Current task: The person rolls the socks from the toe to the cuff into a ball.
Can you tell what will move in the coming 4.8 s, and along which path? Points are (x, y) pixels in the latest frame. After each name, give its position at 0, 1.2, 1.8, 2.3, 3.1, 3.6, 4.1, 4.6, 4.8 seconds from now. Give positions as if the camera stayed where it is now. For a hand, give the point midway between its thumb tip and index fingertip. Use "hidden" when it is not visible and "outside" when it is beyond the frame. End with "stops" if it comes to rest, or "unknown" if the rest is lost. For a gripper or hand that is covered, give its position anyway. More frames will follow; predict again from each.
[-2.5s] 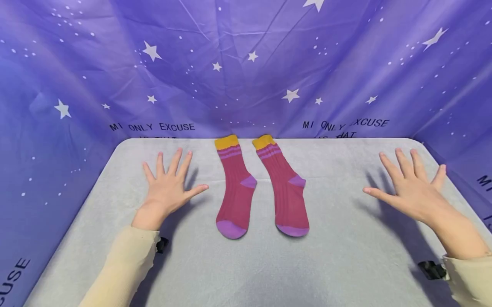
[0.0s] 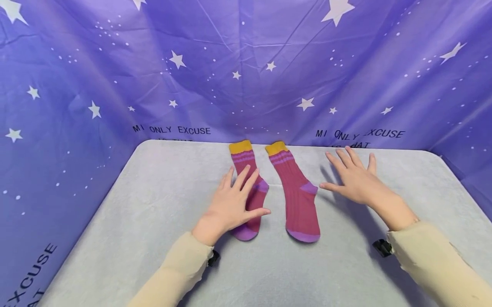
magenta sock with yellow cuff: (297, 191) (297, 191) (297, 191) (297, 190) (296, 188) (287, 188) (262, 187) (247, 182) (246, 183)
left hand: (267, 191) (298, 208) (300, 211) (298, 215) (298, 221) (287, 206) (267, 213) (250, 224) (244, 224)
right hand: (327, 168) (309, 164) (299, 164) (294, 159) (288, 160) (282, 154) (268, 140) (253, 132) (249, 135)

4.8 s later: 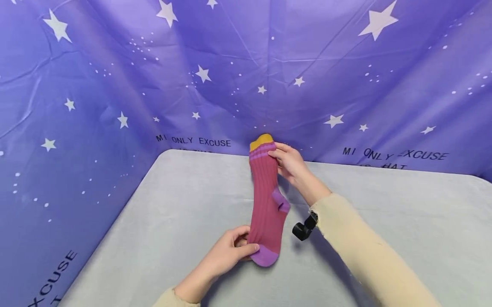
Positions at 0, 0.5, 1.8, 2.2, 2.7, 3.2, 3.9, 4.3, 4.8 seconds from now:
left hand: (264, 245) (261, 244) (253, 246) (250, 248) (254, 245) (252, 248) (267, 247) (267, 245) (267, 240)
right hand: (271, 148) (274, 163) (288, 198) (275, 244) (272, 251) (269, 251) (283, 246) (286, 243) (290, 240)

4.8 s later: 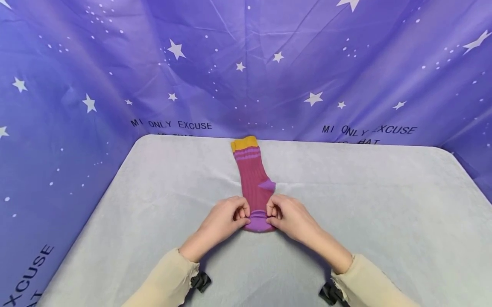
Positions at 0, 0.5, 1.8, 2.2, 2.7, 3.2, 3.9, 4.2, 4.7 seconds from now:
left hand: (251, 220) (254, 226) (249, 209) (250, 209) (251, 214) (250, 209) (251, 212) (250, 218) (247, 216)

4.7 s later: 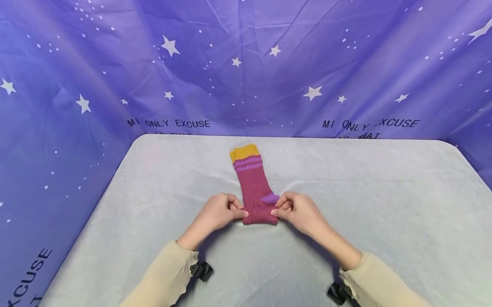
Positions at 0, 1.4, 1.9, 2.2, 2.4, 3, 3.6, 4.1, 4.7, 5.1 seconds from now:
left hand: (247, 215) (251, 205) (248, 211) (247, 215) (247, 213) (252, 209) (249, 205) (250, 208) (245, 205) (242, 202)
right hand: (279, 212) (272, 208) (272, 209) (272, 211) (273, 207) (273, 200) (272, 210) (271, 205) (267, 204) (263, 202)

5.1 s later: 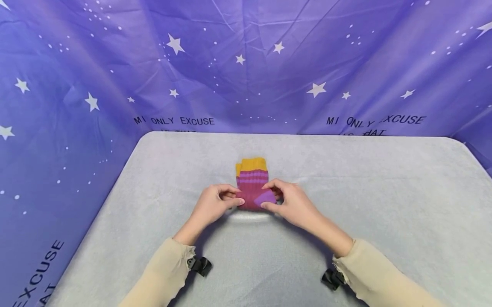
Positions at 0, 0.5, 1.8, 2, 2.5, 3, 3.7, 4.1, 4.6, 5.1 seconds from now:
magenta sock with yellow cuff: (254, 189) (253, 186) (253, 183) (254, 181) (253, 189) (250, 191) (251, 189) (250, 187) (250, 184) (249, 177)
magenta sock with yellow cuff: (253, 191) (253, 188) (252, 184) (253, 183) (252, 190) (249, 192) (250, 190) (250, 188) (250, 185) (249, 177)
left hand: (245, 198) (244, 192) (247, 186) (247, 187) (246, 194) (242, 193) (244, 189) (244, 185) (244, 187) (244, 174)
right hand: (266, 198) (269, 192) (264, 190) (266, 188) (266, 193) (266, 189) (263, 185) (260, 191) (260, 184) (259, 173)

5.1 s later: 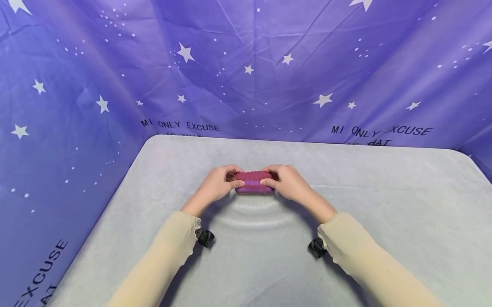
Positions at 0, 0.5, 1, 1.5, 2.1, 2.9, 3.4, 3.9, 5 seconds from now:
magenta sock with yellow cuff: (254, 182) (259, 179) (274, 187) (274, 195) (268, 201) (281, 210) (282, 206) (278, 202) (276, 199)
magenta sock with yellow cuff: (254, 182) (259, 181) (273, 191) (272, 199) (266, 203) (280, 212) (280, 207) (277, 204) (276, 199)
left hand: (249, 179) (259, 176) (273, 187) (278, 193) (274, 202) (288, 209) (284, 205) (281, 197) (277, 188)
right hand: (264, 179) (270, 180) (285, 196) (292, 199) (307, 187) (298, 196) (303, 195) (289, 204) (287, 199)

